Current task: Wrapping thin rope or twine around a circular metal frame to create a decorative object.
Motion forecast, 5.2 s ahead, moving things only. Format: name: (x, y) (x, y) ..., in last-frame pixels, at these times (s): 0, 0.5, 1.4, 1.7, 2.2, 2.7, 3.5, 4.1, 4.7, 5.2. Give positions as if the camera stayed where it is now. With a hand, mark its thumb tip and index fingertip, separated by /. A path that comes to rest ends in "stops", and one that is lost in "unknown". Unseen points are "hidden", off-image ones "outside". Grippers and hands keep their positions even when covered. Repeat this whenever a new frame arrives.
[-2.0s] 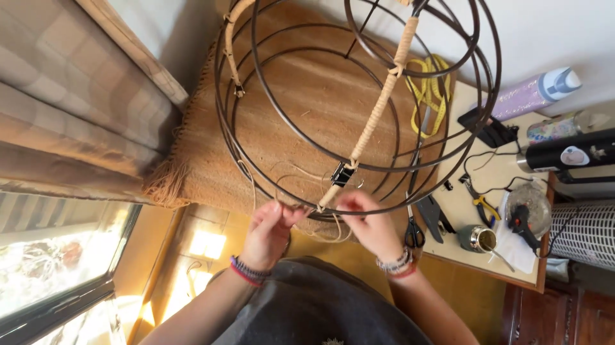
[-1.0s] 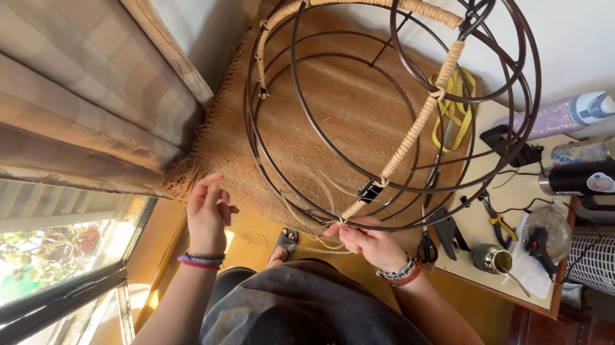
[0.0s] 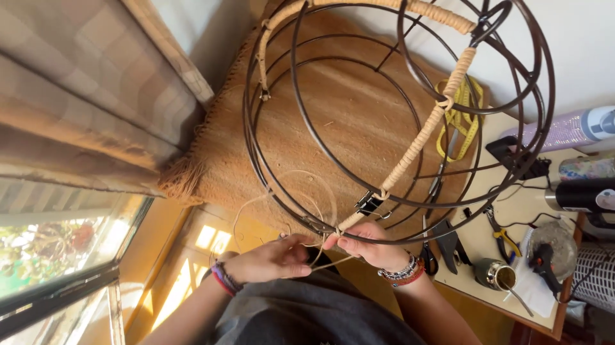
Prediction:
beige twine strand: (307, 235) (311, 252) (321, 249) (319, 241) (327, 250) (336, 245) (334, 251) (317, 246) (327, 258) (328, 266)
left hand: (311, 269)/(310, 246) (320, 216)/(331, 207) (323, 213)/(311, 217) (323, 214)/(309, 223) (325, 224)/(310, 239) (308, 236)/(323, 208) (331, 251)/(333, 245) (239, 222)/(231, 232) (337, 252)/(352, 243) (345, 322)/(350, 308)
right hand: (338, 238)/(327, 244) (337, 235)/(325, 241) (340, 234)/(328, 239) (339, 234)/(328, 239) (349, 236)/(334, 240) (368, 235)/(360, 224) (357, 223)/(356, 212) (349, 249)/(335, 241) (357, 201)/(358, 210) (354, 277)/(337, 245)

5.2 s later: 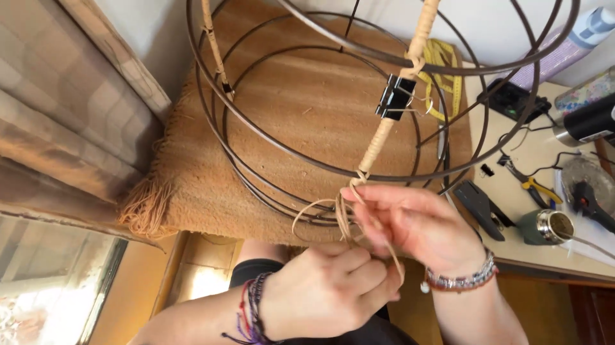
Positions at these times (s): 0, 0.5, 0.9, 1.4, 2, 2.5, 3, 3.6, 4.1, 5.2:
beige twine strand: (346, 218) (336, 214) (347, 212) (349, 221) (355, 228) (351, 230) (357, 221) (359, 205) (355, 222) (340, 204)
left hand: (399, 293)/(398, 269) (267, 206)/(249, 201) (346, 191)/(351, 194) (338, 198)/(356, 173) (303, 242)/(320, 243) (362, 204)/(373, 178) (348, 208)/(338, 202) (381, 265)/(388, 252) (357, 206)/(363, 186) (380, 274)/(408, 245)
right hand: (390, 219)/(351, 192) (375, 198)/(359, 188) (372, 188)/(358, 188) (369, 191)/(354, 194) (367, 195)/(353, 198) (390, 171)/(382, 174) (368, 182)/(351, 166) (395, 214)/(366, 198) (397, 178)/(399, 181) (388, 225)/(358, 211)

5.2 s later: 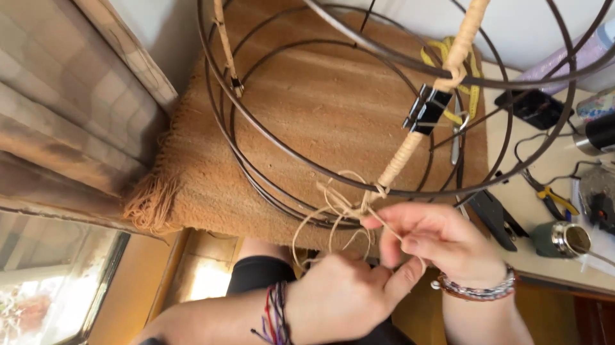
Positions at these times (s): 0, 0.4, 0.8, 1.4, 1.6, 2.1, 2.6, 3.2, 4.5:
beige twine strand: (351, 213) (376, 233) (371, 223) (361, 233) (362, 229) (365, 213) (376, 230) (368, 219) (367, 224)
left hand: (391, 289)/(422, 261) (370, 239)/(377, 210) (369, 212)/(363, 194) (355, 195)/(355, 192) (353, 220)/(336, 218) (398, 269)/(406, 260) (370, 210)/(365, 185) (364, 216)/(348, 199) (369, 205)/(374, 200)
right hand: (402, 238)/(370, 220) (414, 220)/(400, 218) (412, 190)/(406, 194) (355, 160)/(366, 163) (396, 179)/(391, 172) (402, 230)/(401, 239) (392, 180)/(391, 187) (377, 167)/(379, 177) (384, 187)/(380, 182)

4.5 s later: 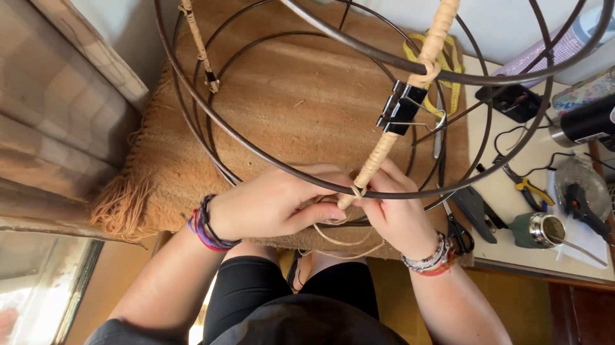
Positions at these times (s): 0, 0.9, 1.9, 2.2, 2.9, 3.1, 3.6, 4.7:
beige twine strand: (346, 230) (352, 221) (341, 229) (340, 226) (320, 224) (322, 217) (324, 205) (340, 219)
black binder clip: (403, 108) (399, 109) (347, 206) stops
left hand: (343, 217)/(350, 210) (347, 217)/(339, 200) (324, 213)/(327, 180) (305, 175)/(327, 160) (320, 263)/(295, 263) (331, 263)/(315, 260) (241, 188)/(252, 203) (288, 283)/(301, 289)
right hand: (364, 190)/(359, 185) (425, 131)/(408, 140) (386, 219)/(386, 198) (391, 195)/(382, 192) (362, 261)/(349, 232) (372, 242)/(355, 235) (367, 228)/(359, 225) (325, 269)/(313, 242)

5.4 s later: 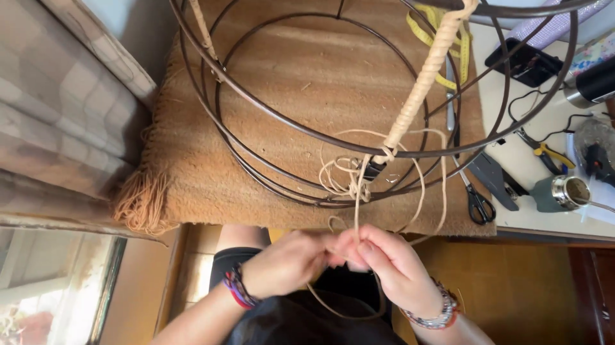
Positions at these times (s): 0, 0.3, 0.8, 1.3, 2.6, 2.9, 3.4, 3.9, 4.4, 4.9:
beige twine strand: (359, 201) (367, 205) (353, 199) (346, 200) (355, 201) (347, 194) (347, 192) (355, 203) (349, 208) (352, 209)
left hand: (316, 261)/(344, 266) (270, 199)/(284, 197) (327, 272)/(350, 240) (286, 167)/(312, 149) (317, 212)/(330, 216) (319, 218)/(325, 199) (330, 208)/(325, 182) (336, 230)/(335, 220) (328, 253)/(324, 255) (336, 248)/(345, 248)
right hand: (361, 246)/(339, 251) (351, 259)/(362, 267) (339, 268)/(338, 276) (353, 266)/(344, 246) (404, 214)/(393, 206) (385, 195)/(378, 186) (384, 205)/(376, 202) (375, 282)/(369, 262) (351, 269)/(342, 258) (325, 255)/(323, 245)

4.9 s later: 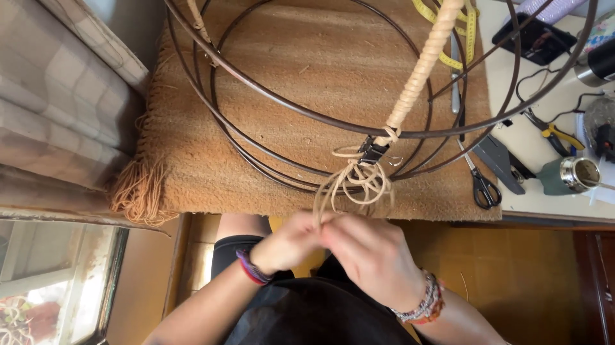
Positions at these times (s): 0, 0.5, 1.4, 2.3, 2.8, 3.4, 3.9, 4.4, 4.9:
left hand: (337, 231)/(347, 230) (338, 268)/(342, 275) (293, 209)/(318, 212) (307, 223)/(338, 217) (296, 224)/(334, 216) (313, 277)/(327, 282) (295, 253)/(299, 271) (318, 257)/(338, 262) (337, 182)/(326, 167)
right hand: (325, 238)/(324, 227) (345, 257)/(331, 221) (340, 259)/(328, 249) (321, 268)/(331, 270) (325, 281)/(322, 284) (342, 252)/(327, 244) (350, 230)/(346, 211) (412, 182)/(411, 179) (383, 167)/(391, 146)

